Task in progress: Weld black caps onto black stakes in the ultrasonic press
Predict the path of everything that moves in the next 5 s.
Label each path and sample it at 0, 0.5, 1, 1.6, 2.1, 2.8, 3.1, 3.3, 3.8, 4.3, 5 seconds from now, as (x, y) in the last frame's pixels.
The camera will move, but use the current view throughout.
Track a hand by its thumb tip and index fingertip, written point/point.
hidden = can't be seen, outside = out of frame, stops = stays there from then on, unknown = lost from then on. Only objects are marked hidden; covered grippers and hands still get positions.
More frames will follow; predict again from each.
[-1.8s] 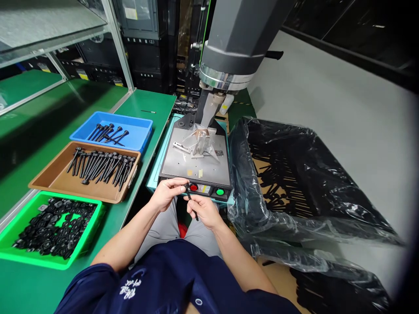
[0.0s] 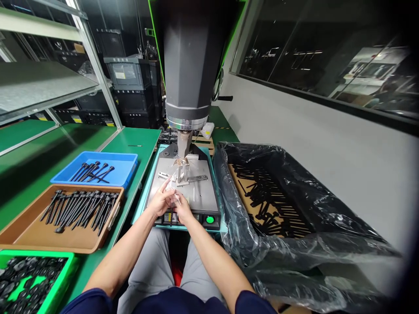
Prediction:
black plastic stake: (173, 209) (183, 186) (183, 178) (183, 171) stops
black round cap: (186, 191) (186, 175) (185, 169) (185, 162) stops
left hand: (175, 191)/(172, 178) (170, 192)/(164, 177) (164, 190)/(159, 176) (166, 188)/(161, 174) (166, 188)/(161, 174) (166, 192)/(162, 178) (166, 192)/(161, 178) (166, 194)/(161, 179) (164, 197)/(160, 182) (163, 197)/(160, 184) (158, 198)/(156, 193)
right hand: (173, 196)/(172, 192) (186, 176)/(186, 172) unknown

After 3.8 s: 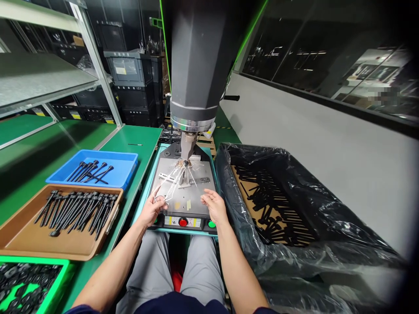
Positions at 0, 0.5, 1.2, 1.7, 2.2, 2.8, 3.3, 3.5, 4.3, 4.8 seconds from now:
left hand: (165, 201)/(161, 185) (164, 201)/(161, 187) (158, 201)/(156, 196) (153, 219)/(145, 207) (153, 219)/(146, 207) (166, 196)/(159, 187) (171, 206)/(168, 204) (172, 207)/(169, 207) (169, 201)/(165, 201) (170, 189)/(167, 190)
right hand: (203, 196)/(205, 191) (203, 196)/(204, 192) (205, 199)/(206, 197) (215, 226)/(223, 214) (214, 225)/(223, 214) (214, 225)/(223, 214) (184, 231)/(183, 226) (157, 224)/(156, 225) (187, 176)/(189, 169) (185, 162)/(186, 159)

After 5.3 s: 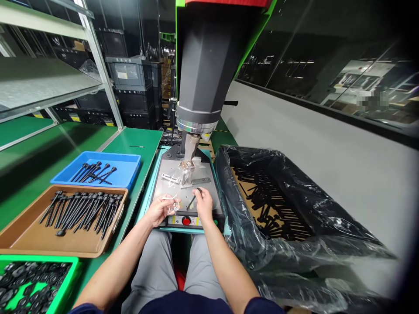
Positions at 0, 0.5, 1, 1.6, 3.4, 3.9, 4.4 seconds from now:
black plastic stake: (193, 200) (199, 225) (184, 221) (124, 209) hidden hidden hidden
black round cap: (199, 190) (201, 220) (186, 216) (130, 202) hidden hidden hidden
clear plastic film: (180, 185) (186, 175) stops
left hand: (175, 200)/(172, 200) (163, 223)/(161, 223) (182, 232)/(180, 229) (123, 227)/(122, 227) (38, 291)/(32, 294) (36, 302)/(31, 300) (54, 259)/(50, 257)
right hand: (196, 190)/(197, 188) (198, 226)/(197, 215) (180, 226)/(181, 211) (170, 231)/(172, 218) unknown

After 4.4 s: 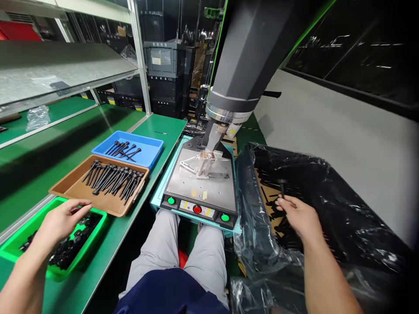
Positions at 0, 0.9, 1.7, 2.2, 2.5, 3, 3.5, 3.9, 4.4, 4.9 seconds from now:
black plastic stake: hidden (190, 210) (192, 211) (198, 227) (199, 230) (185, 222) (200, 178) (209, 167) (206, 163) (206, 163)
black round cap: hidden (186, 197) (193, 199) (200, 207) (202, 209) (185, 204) (205, 167) (213, 160) (211, 154) (210, 154)
left hand: (93, 207)/(90, 206) (185, 199)/(184, 193) (193, 204)/(193, 197) (198, 205)/(199, 198) (186, 174)/(181, 168) (191, 177)/(189, 178) (186, 174)/(186, 173) (184, 173)/(183, 172) (183, 170)/(182, 170) (183, 170)/(181, 169)

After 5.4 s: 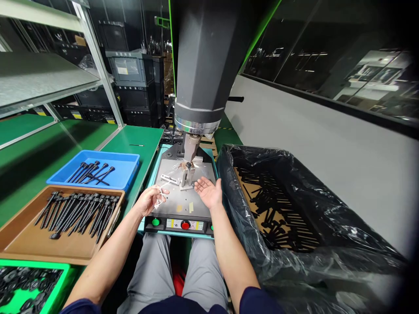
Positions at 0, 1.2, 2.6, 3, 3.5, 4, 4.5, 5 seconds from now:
left hand: (162, 192)/(160, 191) (161, 191)/(160, 192) (161, 191)/(160, 192) (149, 209)/(143, 201) (155, 220)/(148, 206) (154, 216)/(148, 206) (177, 209)/(168, 192) (175, 199)/(167, 188)
right hand: (218, 177)/(202, 179) (202, 185)/(203, 182) (202, 187)/(203, 183) (218, 213)/(221, 207) (216, 227)/(224, 214) (215, 228)/(224, 214) (218, 221)/(222, 212) (195, 192)/(200, 183)

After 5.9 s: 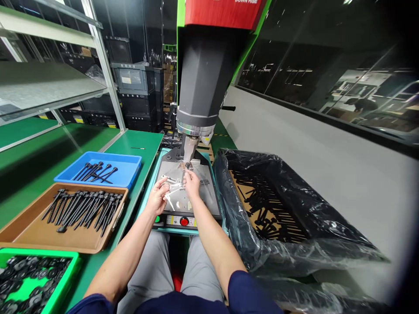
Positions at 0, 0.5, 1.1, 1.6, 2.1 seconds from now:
black plastic stake: (185, 174) (187, 172) (185, 224) (179, 220) (173, 219)
black round cap: (188, 166) (189, 164) (188, 209) (180, 215) (174, 215)
clear plastic film: (177, 186) (178, 180) (180, 177) (187, 183) (187, 183)
left hand: (170, 187)/(167, 178) (173, 181)/(170, 174) (174, 194)/(169, 183) (175, 227)/(176, 215) (173, 228)/(175, 224)
right hand: (185, 173)/(184, 171) (186, 165)/(188, 163) (186, 206)/(186, 208) (173, 223)/(178, 213) (171, 223)/(174, 208)

